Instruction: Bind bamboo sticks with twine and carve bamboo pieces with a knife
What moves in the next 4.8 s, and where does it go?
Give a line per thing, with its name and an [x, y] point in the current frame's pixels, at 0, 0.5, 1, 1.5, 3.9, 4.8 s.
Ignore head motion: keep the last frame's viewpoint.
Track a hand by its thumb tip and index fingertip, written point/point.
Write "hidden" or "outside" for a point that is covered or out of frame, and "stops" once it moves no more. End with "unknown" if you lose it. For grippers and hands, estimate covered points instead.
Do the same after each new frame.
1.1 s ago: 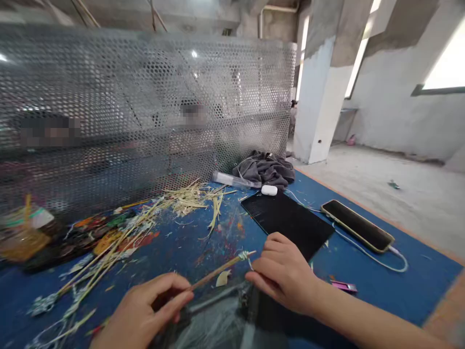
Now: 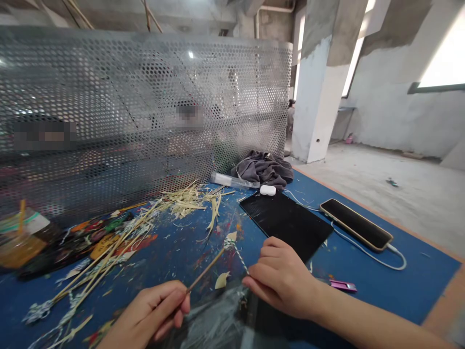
bamboo stick with twine-bound tip: [206, 270] [194, 269] [179, 259] [180, 260] hidden hidden
left hand: [189, 286]/[187, 320] [177, 282]/[178, 322] [172, 277]/[172, 315] [173, 283]/[176, 298] unknown
right hand: [245, 280]/[260, 288] [248, 269]/[258, 282] [252, 264]/[261, 278] [253, 268]/[260, 282] [247, 279]/[258, 289] unknown

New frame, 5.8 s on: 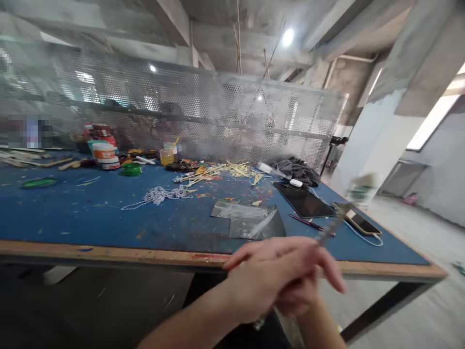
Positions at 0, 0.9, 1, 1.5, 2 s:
bamboo stick with twine-bound tip: [325, 238] [259, 259] [263, 258] [280, 274] [268, 248]
left hand: [325, 256]/[342, 302] [254, 264]/[251, 296] [255, 265]/[253, 299] [272, 280]/[270, 302] [269, 257]/[270, 264]

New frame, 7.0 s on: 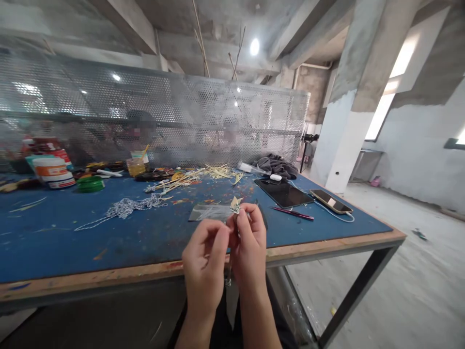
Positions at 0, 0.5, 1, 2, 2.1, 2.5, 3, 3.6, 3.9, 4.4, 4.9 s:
bamboo stick with twine-bound tip: [233, 233] [222, 224] [223, 229] [229, 237] [228, 236] [237, 237] [245, 241] [252, 247] stops
left hand: [224, 228]/[229, 241] [219, 228]/[223, 226] [224, 232]/[224, 235] [230, 244]/[220, 239] [230, 243]/[221, 238] [232, 248]/[234, 247] [238, 251]/[233, 249] [246, 259]/[254, 257] [246, 259]/[247, 258] [249, 259]/[243, 255] [247, 258]/[244, 254]
right hand: [241, 208]/[239, 215] [228, 223]/[224, 223] [235, 226]/[231, 231] [234, 244]/[232, 239] [234, 245]/[232, 240] [238, 243]/[239, 242] [245, 243]/[245, 246] [251, 250]/[255, 257] [249, 252]/[253, 258] [249, 251]/[250, 255] [252, 254]/[250, 254]

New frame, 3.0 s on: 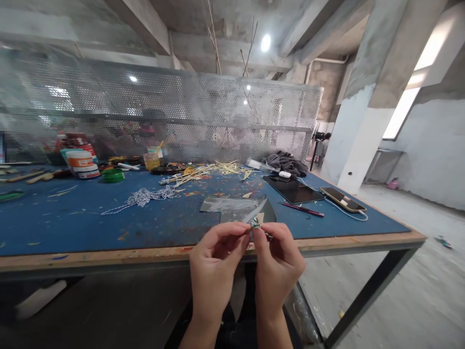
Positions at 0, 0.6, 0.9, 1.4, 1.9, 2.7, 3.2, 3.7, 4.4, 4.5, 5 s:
bamboo stick with twine-bound tip: [254, 227] [261, 232] [259, 234] [258, 231] [259, 232] [258, 242] [258, 273] [259, 274] [265, 276] [264, 277] [260, 281]
left hand: [248, 236]/[244, 233] [255, 243]/[263, 240] [255, 243]/[257, 241] [258, 243]/[253, 238] [256, 242]/[253, 238] [251, 243]/[259, 243] [249, 246]/[257, 245] [249, 245]/[252, 249] [253, 247]/[255, 255] [253, 247]/[251, 253] [249, 262]/[253, 267]
right hand: [254, 229]/[255, 231] [260, 235]/[264, 241] [258, 237]/[263, 241] [258, 236]/[259, 239] [261, 239]/[260, 237] [258, 236]/[263, 222] [255, 248]/[263, 233] [253, 248]/[258, 231] [255, 247]/[258, 236] [254, 249]/[256, 238] [249, 264]/[247, 249]

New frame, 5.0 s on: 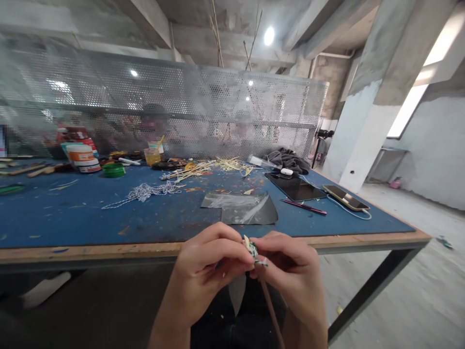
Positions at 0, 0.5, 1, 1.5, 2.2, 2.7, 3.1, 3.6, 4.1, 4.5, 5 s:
bamboo stick with twine-bound tip: [262, 279] [260, 279] [263, 281] [265, 280] [263, 275] [259, 272] [259, 272] [253, 254] [256, 254] [253, 255] [255, 259]
left hand: [251, 259]/[255, 265] [245, 254]/[244, 263] [242, 260]/[253, 258] [242, 254]/[250, 261] [248, 250]/[249, 251] [248, 251]/[250, 258] [244, 247]/[247, 251] [235, 250]/[244, 259] [252, 253]/[245, 261] [251, 259]/[256, 264] [254, 259]/[252, 270]
right hand: [250, 261]/[249, 246] [246, 261]/[245, 247] [249, 257]/[247, 247] [250, 256]/[248, 245] [252, 246]/[259, 238] [252, 249]/[258, 240] [254, 249]/[259, 241] [254, 251]/[258, 244] [251, 253]/[259, 250] [250, 257]/[256, 254] [253, 262]/[261, 256]

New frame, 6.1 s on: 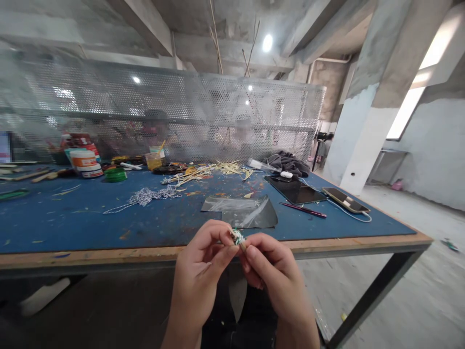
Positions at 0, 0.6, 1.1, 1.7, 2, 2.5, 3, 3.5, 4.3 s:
bamboo stick with twine-bound tip: [240, 242] [246, 239] [240, 241] [242, 234] [241, 234] [242, 234] [238, 231] [242, 230] [248, 233]
left hand: [236, 242]/[232, 251] [236, 241]/[234, 252] [236, 242]/[231, 247] [232, 234]/[229, 240] [231, 236]/[221, 241] [236, 229]/[233, 222] [231, 229]/[231, 230] [229, 228]/[227, 221] [228, 234]/[230, 242]
right hand: [246, 248]/[238, 255] [244, 249]/[243, 252] [246, 245]/[237, 259] [245, 240]/[237, 251] [246, 240]/[236, 249] [242, 240]/[241, 245] [240, 238]/[236, 242] [243, 236]/[241, 238] [244, 242]/[248, 247]

